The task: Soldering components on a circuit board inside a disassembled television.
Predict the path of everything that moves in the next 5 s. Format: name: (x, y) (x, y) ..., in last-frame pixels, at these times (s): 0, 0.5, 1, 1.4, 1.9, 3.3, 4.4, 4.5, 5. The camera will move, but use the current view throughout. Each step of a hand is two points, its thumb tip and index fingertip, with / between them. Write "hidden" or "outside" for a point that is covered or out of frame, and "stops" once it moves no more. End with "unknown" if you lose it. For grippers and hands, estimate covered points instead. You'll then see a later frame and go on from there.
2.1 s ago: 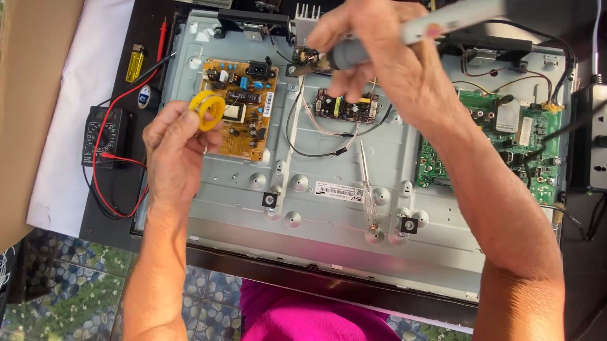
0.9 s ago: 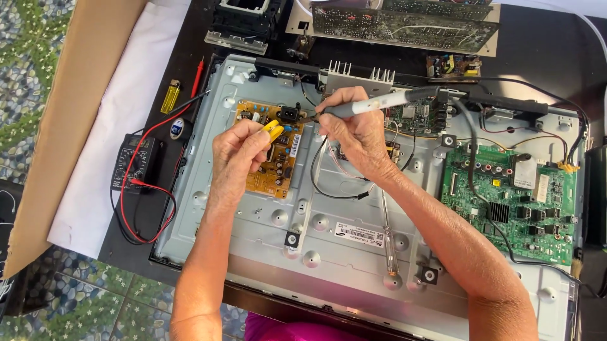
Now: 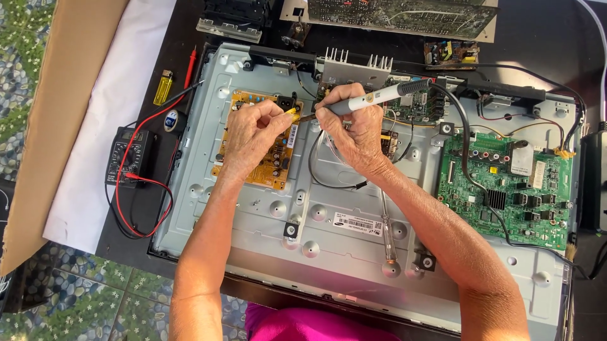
white and gray soldering iron: (366, 100) (357, 106) (352, 108) (352, 111) (350, 114) (349, 113) (339, 158) (335, 154) (288, 137)
yellow solder wire spool: (292, 115) (292, 113) (292, 113) (291, 115) (292, 114) (274, 113) (225, 165) (226, 165) (227, 155)
left hand: (295, 115)/(288, 127) (295, 111)/(287, 127) (295, 113)/(287, 126) (294, 113)/(286, 126) (294, 114)/(287, 127) (274, 115)/(274, 125) (218, 172)/(225, 175) (219, 174)/(226, 174) (221, 163)/(224, 174)
right hand: (319, 107)/(327, 102) (312, 112)/(319, 105) (309, 113)/(314, 104) (308, 115)/(314, 107) (306, 117)/(312, 108) (307, 117)/(315, 110) (299, 168)/(298, 156) (296, 164)/(297, 154) (255, 153)/(261, 142)

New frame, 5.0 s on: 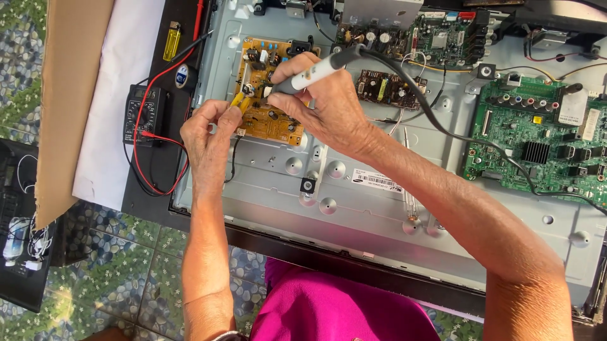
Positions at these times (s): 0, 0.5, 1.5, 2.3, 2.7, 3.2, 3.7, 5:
white and gray soldering iron: (306, 78) (291, 94) (293, 100) (291, 103) (292, 99) (409, 65) outside outside
yellow solder wire spool: (241, 102) (242, 100) (240, 97) (233, 99) (220, 111) (241, 134) (368, 180) (510, 159)
left hand: (235, 110)/(238, 123) (237, 104)/(241, 118) (237, 100)/(240, 112) (230, 101)/(238, 107) (216, 114)/(223, 117) (236, 145)/(239, 136) (363, 194)/(367, 182) (509, 161)/(496, 165)
right hand: (270, 97)/(276, 84) (262, 105)/(268, 93) (263, 110)/(269, 98) (262, 110)/(268, 100) (263, 108)/(268, 98) (348, 84)/(357, 63) outside (587, 193)/(589, 187)

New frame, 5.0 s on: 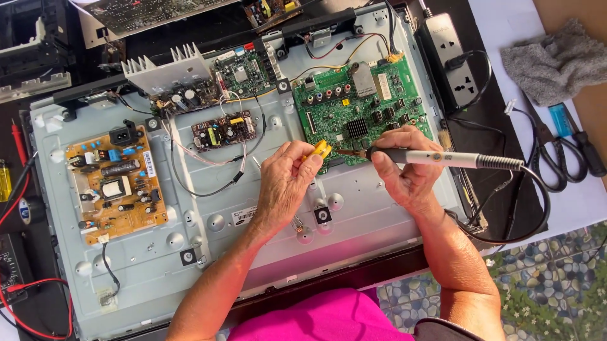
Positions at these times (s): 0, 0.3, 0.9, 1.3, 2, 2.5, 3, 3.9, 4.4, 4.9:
white and gray soldering iron: (429, 158) (427, 160) (425, 163) (425, 165) (419, 163) (417, 169) (410, 176) (409, 180) (403, 186) (382, 208)
right hand: (374, 154)/(379, 145) (371, 156)/(376, 148) (368, 157)/(376, 149) (367, 159)/(375, 150) (364, 156)/(370, 149) (363, 157)/(371, 149) (358, 163)/(365, 153) (359, 164)/(368, 158) (354, 169)/(362, 162) (346, 189)/(349, 176)

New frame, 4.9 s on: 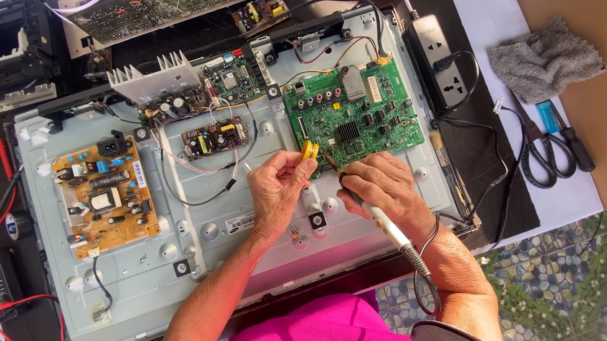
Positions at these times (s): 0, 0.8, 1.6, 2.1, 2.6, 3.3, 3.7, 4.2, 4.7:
white and gray soldering iron: (376, 214) (379, 208) (382, 206) (386, 202) (385, 202) (387, 202) (389, 202) (386, 199) (387, 196)
right hand: (339, 196)/(342, 183) (339, 190)/(343, 177) (342, 188)/(345, 177) (344, 186)/(349, 174) (343, 185)/(347, 173) stops

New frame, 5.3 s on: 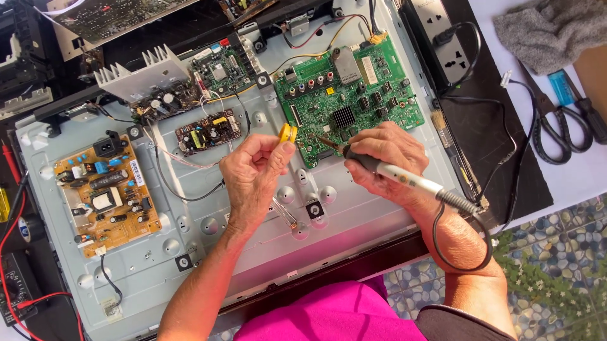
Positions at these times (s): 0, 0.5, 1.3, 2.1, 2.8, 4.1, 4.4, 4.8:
white and gray soldering iron: (396, 173) (379, 150) (374, 158) (370, 160) (369, 159) (371, 161) stops
right hand: (345, 161)/(351, 150) (330, 140)/(338, 132) (329, 146)/(334, 140) stops

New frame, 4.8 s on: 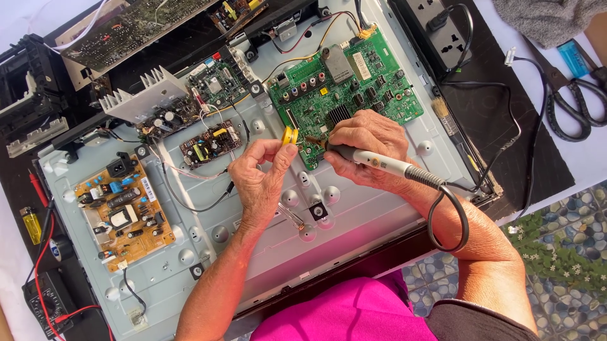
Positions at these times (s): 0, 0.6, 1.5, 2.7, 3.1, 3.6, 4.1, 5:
white and gray soldering iron: (371, 159) (369, 160) (367, 161) (361, 166) (364, 166) (359, 164) stops
yellow solder wire spool: (290, 136) (290, 136) (290, 137) (284, 140) (282, 138) (283, 137) (279, 133) (278, 133)
right hand: (323, 152)/(329, 145) (323, 152)/(328, 145) (323, 154)/(328, 147) (316, 161)/(319, 151) (316, 161)/(319, 150) (314, 160)/(318, 149) (313, 158)/(314, 146) (312, 161)/(313, 146)

